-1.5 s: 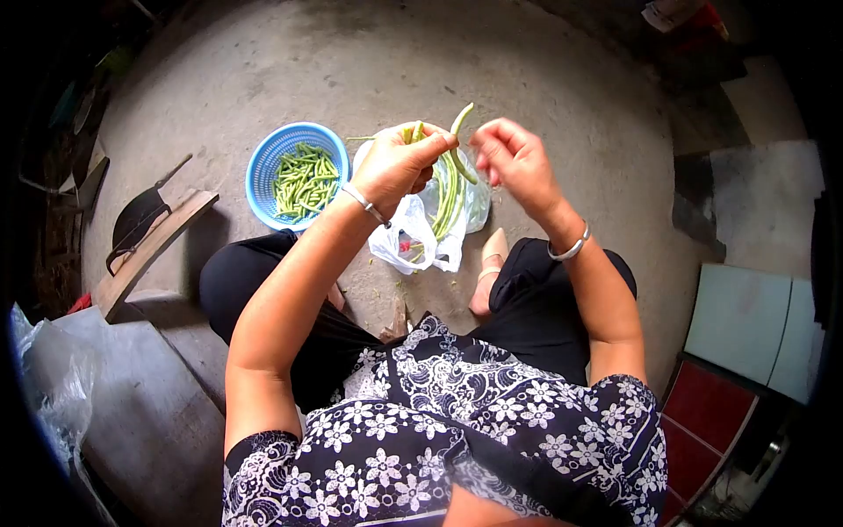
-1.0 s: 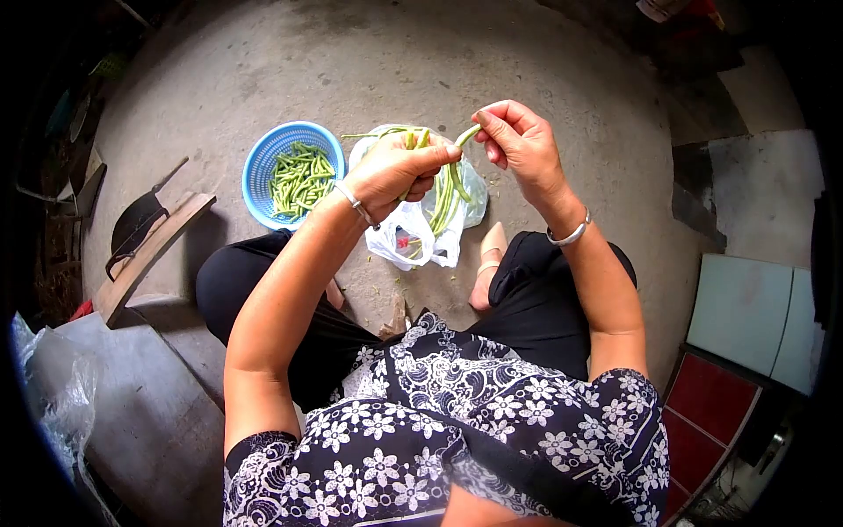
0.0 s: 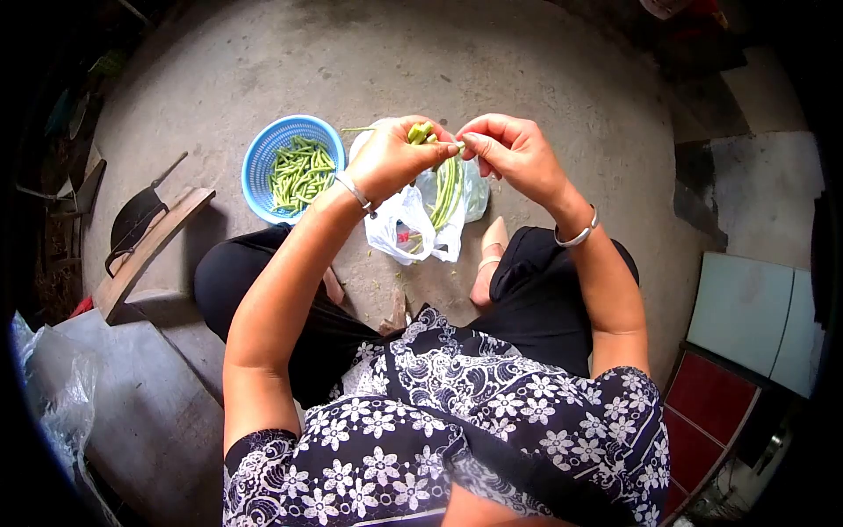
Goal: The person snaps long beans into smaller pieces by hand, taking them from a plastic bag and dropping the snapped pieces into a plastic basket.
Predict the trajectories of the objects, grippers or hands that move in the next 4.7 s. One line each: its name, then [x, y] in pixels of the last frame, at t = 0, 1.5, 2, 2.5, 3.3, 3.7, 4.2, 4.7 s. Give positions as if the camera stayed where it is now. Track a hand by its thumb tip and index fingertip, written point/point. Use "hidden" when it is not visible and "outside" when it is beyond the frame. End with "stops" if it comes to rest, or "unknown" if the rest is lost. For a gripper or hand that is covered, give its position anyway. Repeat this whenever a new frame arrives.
long green bean: [441, 141] [412, 150] [410, 145] [308, 132] hidden hidden hidden hidden
long green bean: hidden hidden hidden hidden [434, 156] [433, 143] [469, 113] [500, 112]
left hand: [456, 147]/[452, 151] [424, 109]/[431, 126] [442, 138]/[444, 150] [327, 135]/[317, 137] [380, 147]/[372, 141] [377, 141]/[373, 140] [420, 166]/[430, 176] [441, 184]/[443, 189]
right hand: [469, 139]/[460, 140] [449, 152]/[449, 145] [446, 172]/[443, 164] [519, 143]/[520, 142] [441, 190]/[446, 191] [433, 169]/[435, 170] [474, 101]/[466, 102] [521, 94]/[512, 93]

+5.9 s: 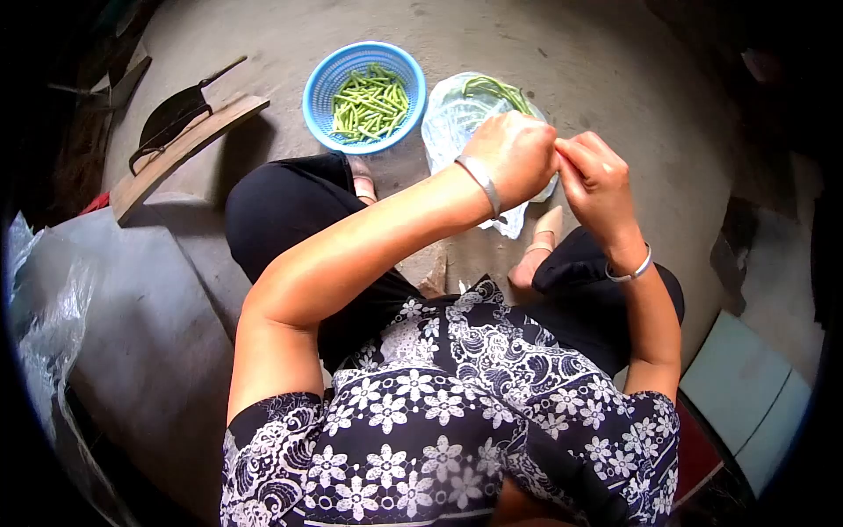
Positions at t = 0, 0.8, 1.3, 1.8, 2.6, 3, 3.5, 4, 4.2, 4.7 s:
long green bean: [556, 145] [630, 116] [575, 160] [603, 94] [633, 89] [562, 107] [563, 69] [610, 125] [620, 115] [633, 113]
left hand: [553, 150]/[536, 152] [467, 173]/[458, 162] [571, 106]/[579, 127] [581, 161]/[576, 176] [599, 113]/[596, 146] [573, 100]/[568, 121] [578, 115]/[562, 131] [597, 182]/[597, 189] [600, 162]/[607, 172] [491, 52]/[503, 68]
right hand: [561, 156]/[556, 144] [674, 107]/[659, 93] [590, 168]/[585, 140] [608, 107]/[589, 112] [627, 111]/[607, 115] [578, 146]/[585, 135] [574, 157]/[581, 155] [617, 99]/[594, 111] [631, 101]/[611, 100] [665, 111]/[644, 108]

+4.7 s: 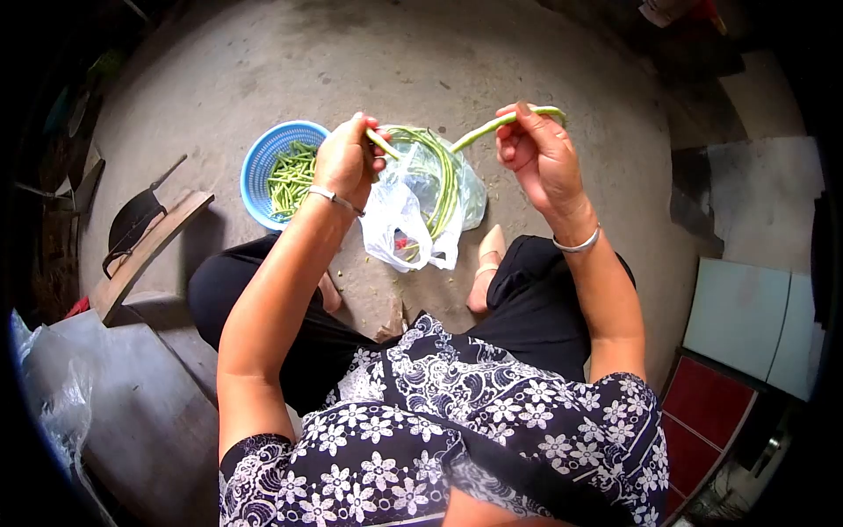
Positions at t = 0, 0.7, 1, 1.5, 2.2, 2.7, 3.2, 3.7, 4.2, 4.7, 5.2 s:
long green bean: [498, 123] [492, 133] [498, 124] [482, 112] [518, 115] [482, 108] [518, 110] [444, 126] [461, 127] [457, 147] [444, 166]
left hand: [363, 116]/[376, 127] [447, 163]/[449, 175] [393, 131]/[396, 138] [455, 167]/[457, 182] [381, 111]/[390, 120] [452, 154]/[456, 159] [415, 135]/[419, 144] [443, 141]/[442, 148] [438, 143]/[444, 152] [398, 110]/[404, 116] [446, 170]/[446, 171]
right hand: [525, 107]/[503, 114] [510, 111]/[496, 123] [484, 130]/[470, 132] [467, 144]/[451, 150] [512, 115]/[492, 121] [484, 123]/[463, 131] [477, 134]/[464, 132] [447, 173]/[448, 193] [493, 118]/[482, 120] [479, 135]/[463, 134] [467, 170]/[462, 161]

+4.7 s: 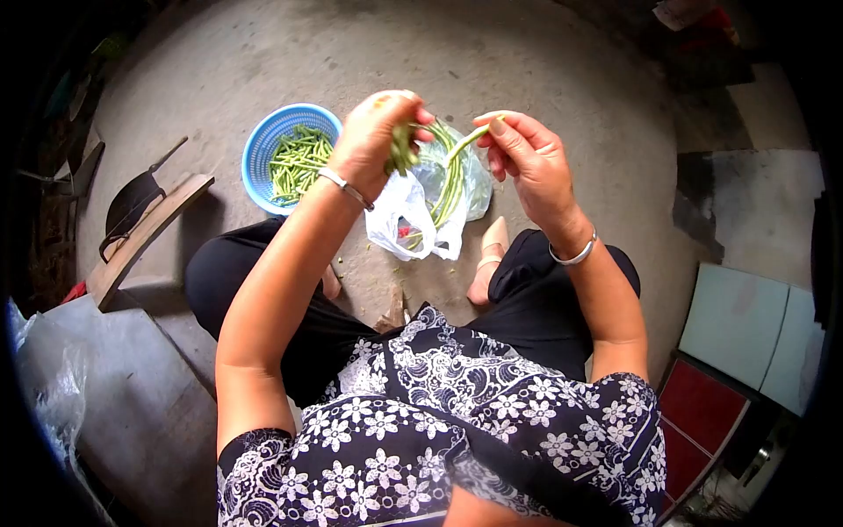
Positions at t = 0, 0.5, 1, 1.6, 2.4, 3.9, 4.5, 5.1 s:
long green bean: [472, 136] [456, 155] [460, 164] [334, 106] hidden hidden hidden hidden
long green bean: hidden hidden hidden hidden [459, 167] [488, 66] [524, 55] [544, 59]
left hand: [412, 95]/[417, 101] [458, 159]/[457, 160] [454, 172]/[447, 171] [338, 89]/[335, 84] [392, 139]/[380, 127] [470, 147]/[482, 155] [477, 158]/[479, 181] [390, 101]/[407, 112]
right hand: [496, 126]/[478, 123] [480, 160]/[475, 151] [472, 175]/[467, 168] [489, 157]/[490, 150] [443, 195]/[445, 203] [502, 113]/[483, 110] [539, 89]/[522, 91] [518, 101]/[503, 100]

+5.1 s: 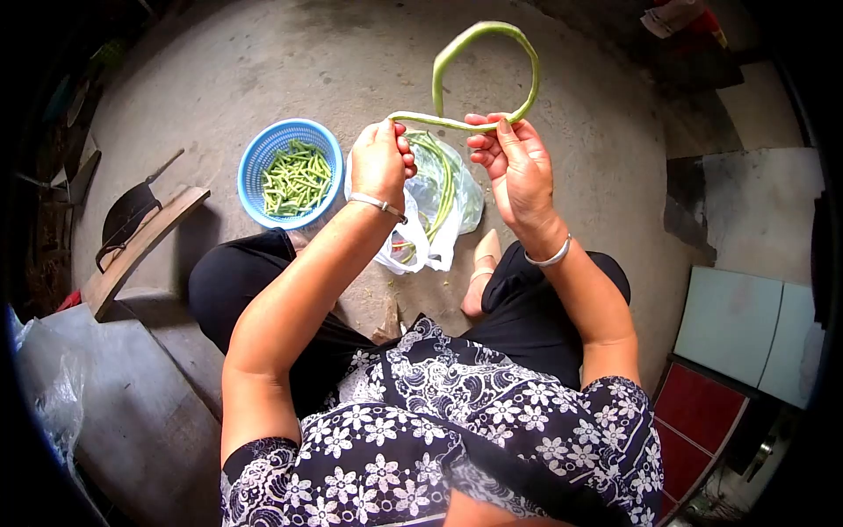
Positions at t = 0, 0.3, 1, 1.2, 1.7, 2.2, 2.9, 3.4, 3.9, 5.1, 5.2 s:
long green bean: [532, 79] [541, 102] [551, 122] [576, 125] [540, 137] [506, 159] [531, 125] [512, 126] [494, 127] stops
left hand: [386, 120]/[402, 130] [377, 107]/[386, 115] [448, 144]/[449, 164] [365, 109]/[375, 120] [450, 140]/[459, 155] [423, 121]/[426, 140] [457, 142]/[458, 159] [465, 153]/[465, 175] [424, 117]/[429, 136] [450, 133]/[453, 148] [444, 131]/[450, 146]
right hand: [508, 120]/[494, 119] [534, 115]/[519, 111] [527, 112]/[502, 111] [540, 112]/[515, 112] [491, 136]/[461, 134] [480, 153]/[469, 136] [495, 131]/[473, 143] [517, 118]/[497, 124] [512, 125]/[496, 123] [502, 126]/[484, 129] [499, 128]/[480, 129]

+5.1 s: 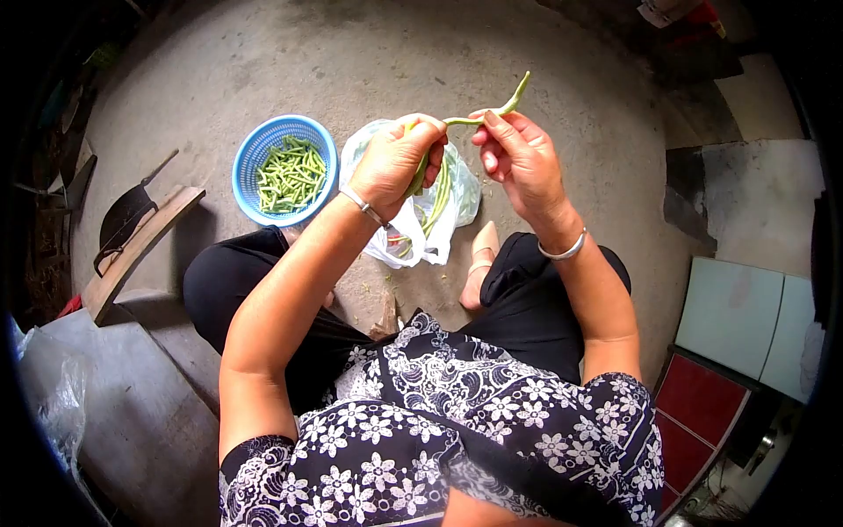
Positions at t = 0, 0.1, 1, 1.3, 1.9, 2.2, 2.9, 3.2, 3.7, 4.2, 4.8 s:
long green bean: [482, 120] [479, 120] [443, 156] [450, 174] [443, 174] [416, 132] [420, 141] [444, 159] [446, 141] [458, 129] [441, 139]
left hand: [440, 125]/[444, 140] [434, 123]/[441, 138] [443, 133]/[443, 145] [455, 148]/[457, 161] [452, 141]/[455, 152] [389, 93]/[403, 105] [394, 110]/[406, 115] [429, 154]/[436, 157] [433, 135]/[439, 151] [420, 132]/[423, 139] [435, 140]/[441, 146]
right hand: [494, 116]/[475, 120] [491, 118]/[472, 119] [466, 139]/[464, 149] [471, 136]/[461, 137] [466, 141]/[470, 141] [470, 152]/[475, 152] [447, 162]/[441, 153] [474, 139]/[466, 140] [462, 148]/[458, 142] [481, 132]/[468, 128] [460, 148]/[450, 148]

